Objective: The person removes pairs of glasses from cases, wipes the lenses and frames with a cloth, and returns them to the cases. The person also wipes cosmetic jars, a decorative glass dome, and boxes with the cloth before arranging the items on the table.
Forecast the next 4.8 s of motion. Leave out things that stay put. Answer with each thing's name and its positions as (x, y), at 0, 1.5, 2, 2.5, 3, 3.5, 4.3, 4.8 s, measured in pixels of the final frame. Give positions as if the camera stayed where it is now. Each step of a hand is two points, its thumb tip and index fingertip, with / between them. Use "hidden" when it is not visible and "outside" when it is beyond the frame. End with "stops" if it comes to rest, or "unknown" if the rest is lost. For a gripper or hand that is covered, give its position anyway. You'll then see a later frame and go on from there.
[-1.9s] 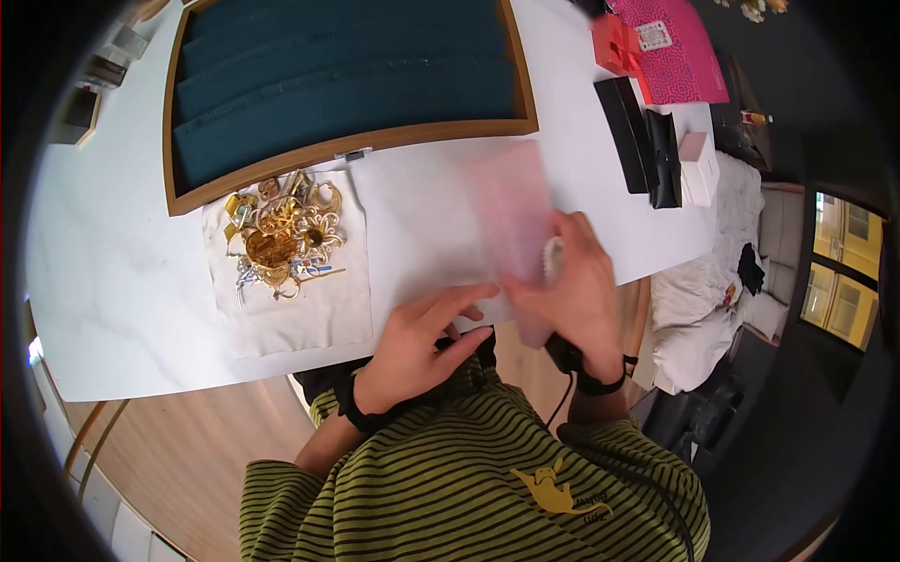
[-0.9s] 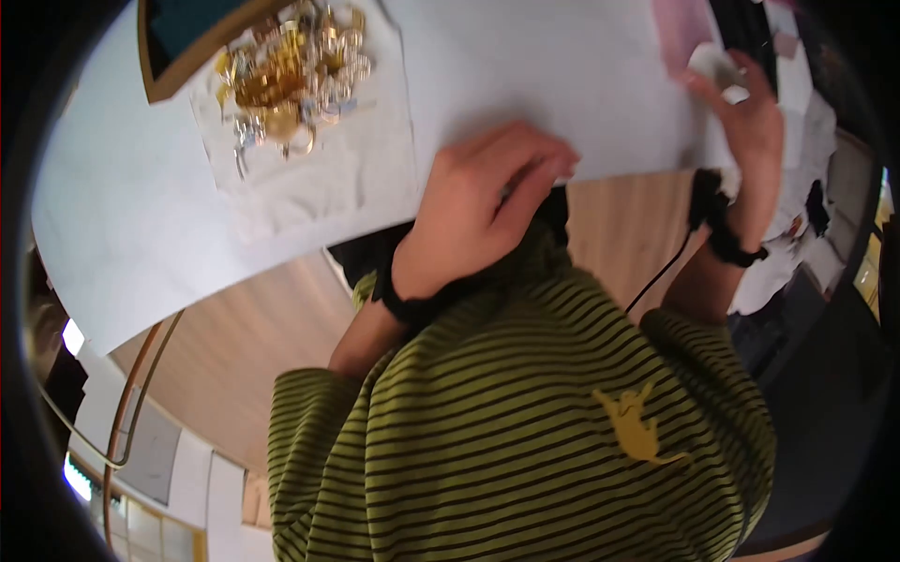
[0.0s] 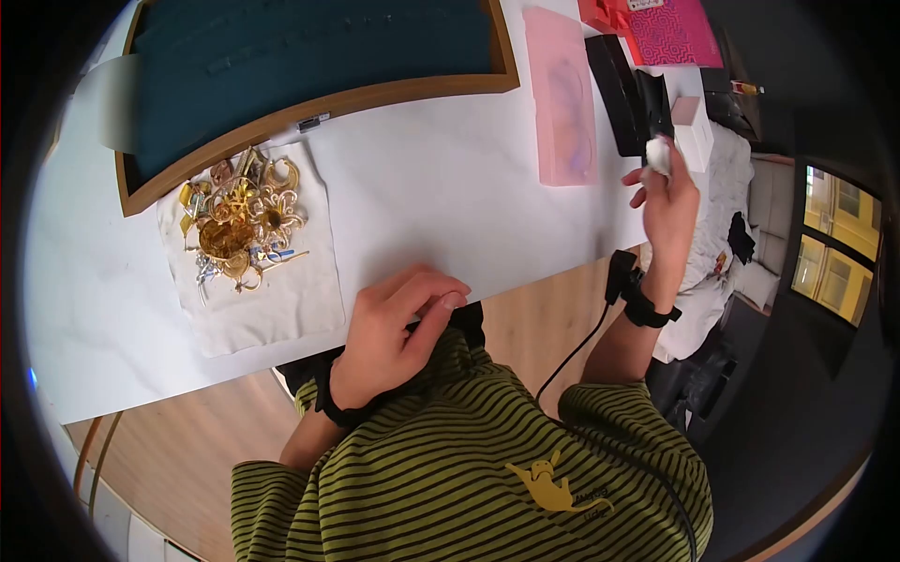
black leather glasses case: (654, 107) (654, 114) (647, 139) stops
red gift box with ribbon: (605, 13) (605, 13) (605, 13) outside outside (376, 269) (354, 287) (374, 259)
small white wiping cloth: (658, 155) hidden hidden hidden hidden (449, 295) (449, 288) (449, 284)
left hand: (447, 293)/(461, 295) (445, 295)/(458, 292) (451, 296)/(461, 292) (444, 297)/(456, 293) (442, 303)/(449, 281) (371, 310)/(339, 216) (282, 287)/(338, 210) (370, 293)/(337, 205)
right hand: (651, 176)/(642, 149) (641, 123)/(672, 124) (668, 140)/(683, 133) (613, 8)/(627, 22) (605, 13)/outside (397, 322)/(383, 192) (441, 282)/(413, 196) (381, 309)/(408, 211)

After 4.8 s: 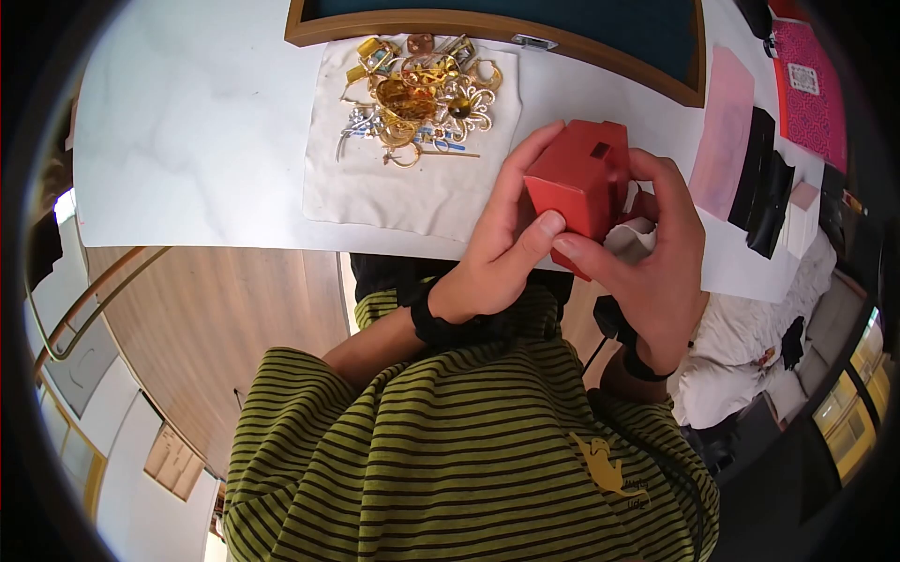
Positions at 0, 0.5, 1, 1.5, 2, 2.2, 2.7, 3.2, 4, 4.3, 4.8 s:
red gift box with ribbon: (578, 185) (555, 186) (531, 197) (527, 196) (542, 215) (534, 220) (580, 188) (598, 212) (587, 192) (611, 186) (602, 207)
small white wiping cloth: (631, 240) (632, 241) (643, 263) (608, 268) (607, 264) (605, 273) (675, 241) (644, 266) (688, 241) (647, 237) (655, 236)
left hand: (561, 215)/(551, 123) (553, 217)/(540, 135) (475, 179)/(521, 155) (508, 221)/(525, 166) (552, 239)/(535, 176) (548, 244)/(523, 177) (582, 244)/(556, 178) (592, 264)/(586, 193) (584, 247)/(567, 175) (591, 258)/(569, 168) (588, 249)/(574, 154)
right hand: (558, 236)/(616, 161) (562, 246)/(607, 159) (596, 261)/(619, 199) (542, 272)/(580, 229) (540, 269)/(578, 220) (541, 269)/(583, 228) (620, 231)/(670, 158) (616, 201)/(641, 174) (625, 232)/(697, 167) (581, 220)/(664, 150) (609, 248)/(650, 137)

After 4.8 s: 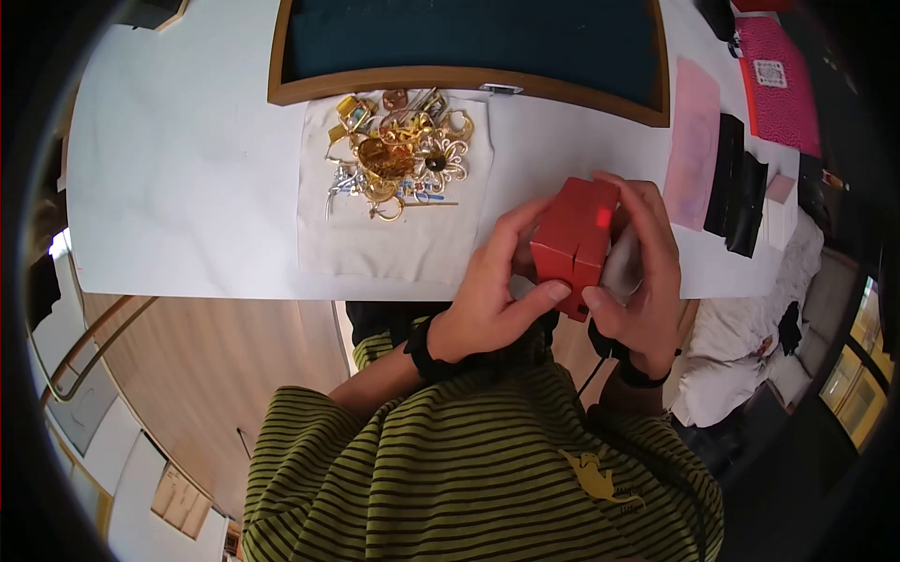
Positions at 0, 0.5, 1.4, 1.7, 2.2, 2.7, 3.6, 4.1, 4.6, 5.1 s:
red gift box with ribbon: (574, 242) (574, 237) (570, 241) (546, 246) (535, 239) (545, 244) (543, 241) (547, 235) (551, 266) (523, 242)
small white wiping cloth: (623, 267) (631, 275) (633, 248) (590, 284) (598, 245) (691, 240) (671, 249) (656, 255) (616, 253) (590, 265)
left hand: (563, 283)/(543, 197) (570, 298)/(535, 180) (560, 301)/(539, 200) (551, 296)/(540, 221) (532, 265)/(524, 216) (535, 274)/(522, 223) (536, 273)/(517, 224) (548, 279)/(524, 218) (558, 294)/(537, 226) (529, 261)/(511, 212)
right hand: (582, 282)/(612, 175) (595, 294)/(615, 182) (578, 266)/(597, 191) (570, 245)/(564, 205) (555, 230)/(559, 207) (658, 208)/(651, 192) (721, 500)/(733, 491) (594, 254)/(622, 179) (560, 256)/(582, 221) (542, 263)/(564, 248)

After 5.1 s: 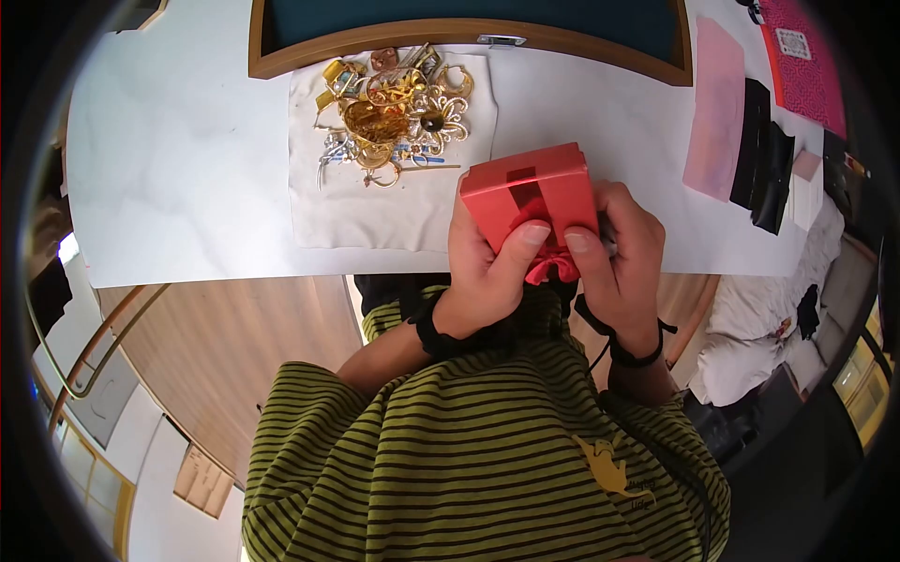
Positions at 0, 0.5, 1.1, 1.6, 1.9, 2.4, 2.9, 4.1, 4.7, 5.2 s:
red gift box with ribbon: (532, 207) (567, 183) (752, 159) (764, 39) (754, 40) stops
white Chanel box: (806, 188) (806, 188) (806, 188) (806, 188) (806, 188) (806, 188) (809, 188) (620, 206) (574, 221) (542, 221)
small white wiping cloth: (607, 233) (649, 211) (762, 231) hidden hidden hidden hidden (712, 262) (668, 279) hidden
left hand: (538, 229)/(518, 174) (543, 227)/(526, 146) (559, 235)/(598, 202) (577, 233)/(595, 244) (580, 240)/(596, 249) (579, 238)/(595, 245) (578, 232)/(595, 246) (584, 281)/(549, 149) (537, 333)/(521, 128) (421, 248)/(500, 145)
right hand: (554, 231)/(579, 214) (610, 203)/(624, 155) (717, 197)/(765, 147) (761, 51)/(779, 53) (798, 59)/(809, 77) (817, 175)/(830, 198) (813, 182)/(821, 201) (657, 295)/(701, 113) (600, 325)/(645, 118) (711, 333)/(702, 126)

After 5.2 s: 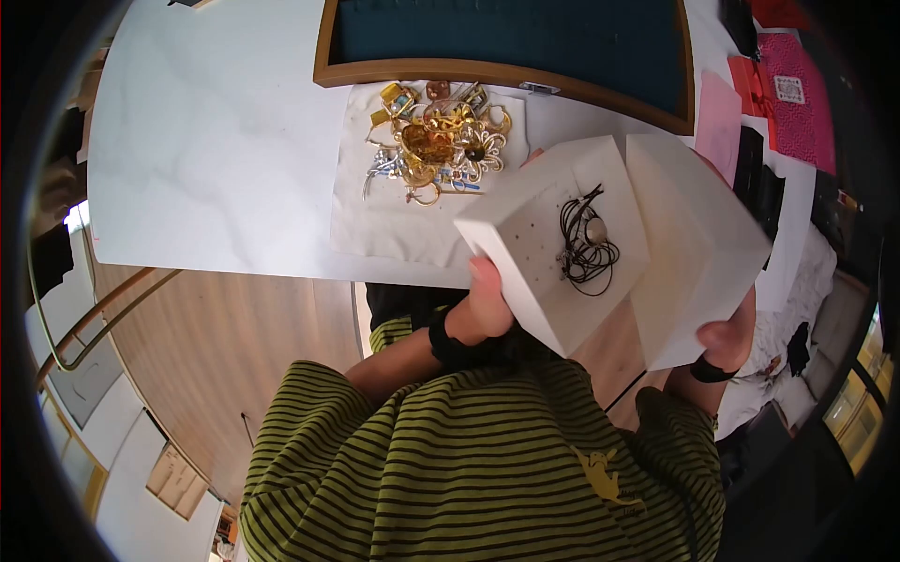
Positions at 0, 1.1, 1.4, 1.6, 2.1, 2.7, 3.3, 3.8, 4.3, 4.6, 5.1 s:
white Chanel box: (562, 246) (560, 239) (566, 252) (573, 273) (822, 231) (804, 216) stops
small white wiping cloth: hidden (628, 302) (691, 274) (683, 271) hidden hidden hidden (808, 176) (804, 171) (802, 164) (810, 171)
left hand: (468, 256)/(529, 179) (529, 274)/(535, 211) (529, 278)/(532, 221) (547, 272)/(550, 234) (569, 255)/(581, 279) (568, 258)/(580, 282) (567, 259)/(579, 283) (572, 260)/(583, 283) (568, 260)/(576, 284) (570, 262)/(577, 287) (572, 259)/(582, 281)
right hand: (701, 328)/(697, 172) (569, 323)/(650, 170) (625, 311)/(668, 172) (640, 299)/(631, 220) (832, 251)/(822, 243) (807, 240)/(798, 243) (843, 176)/(828, 182) (828, 151)/(807, 147) (827, 146)/(806, 148) (824, 141)/(807, 143) (833, 152)/(818, 149)

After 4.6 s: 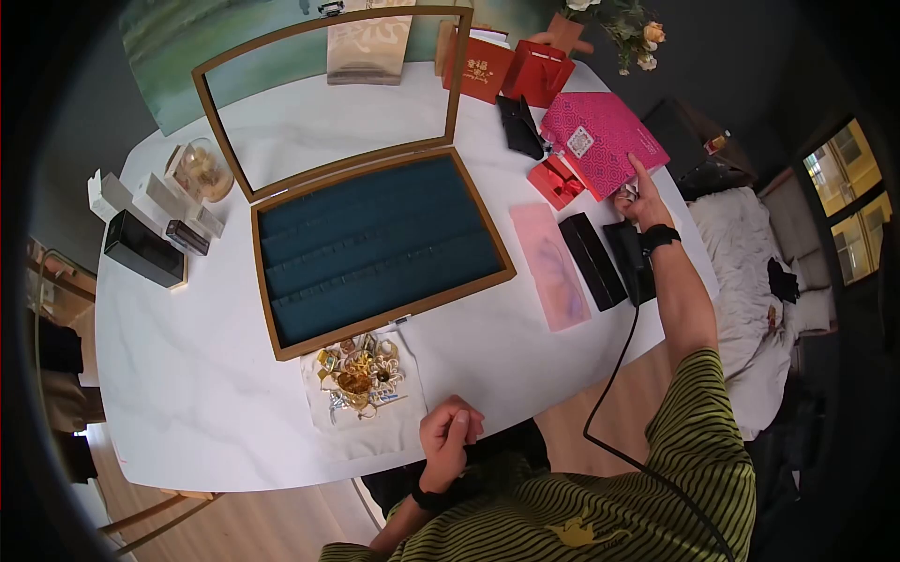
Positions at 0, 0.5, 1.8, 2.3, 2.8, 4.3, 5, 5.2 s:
small white wiping cloth: (629, 191) (638, 188) (518, 400) (516, 403) (625, 307) hidden hidden hidden
left hand: (462, 410)/(477, 421) (463, 407)/(478, 416) (141, 237)/(120, 254) (139, 252)/(132, 248) (155, 313)/(110, 307) (326, 448)/(327, 447) stops
right hand: (630, 153)/(622, 171) (642, 152)/(633, 163) (489, 400)/(507, 405) (490, 406)/(501, 407) (614, 279)/(601, 281) (533, 120)/(533, 114) (642, 230)/(654, 231) (628, 273)/(650, 260)

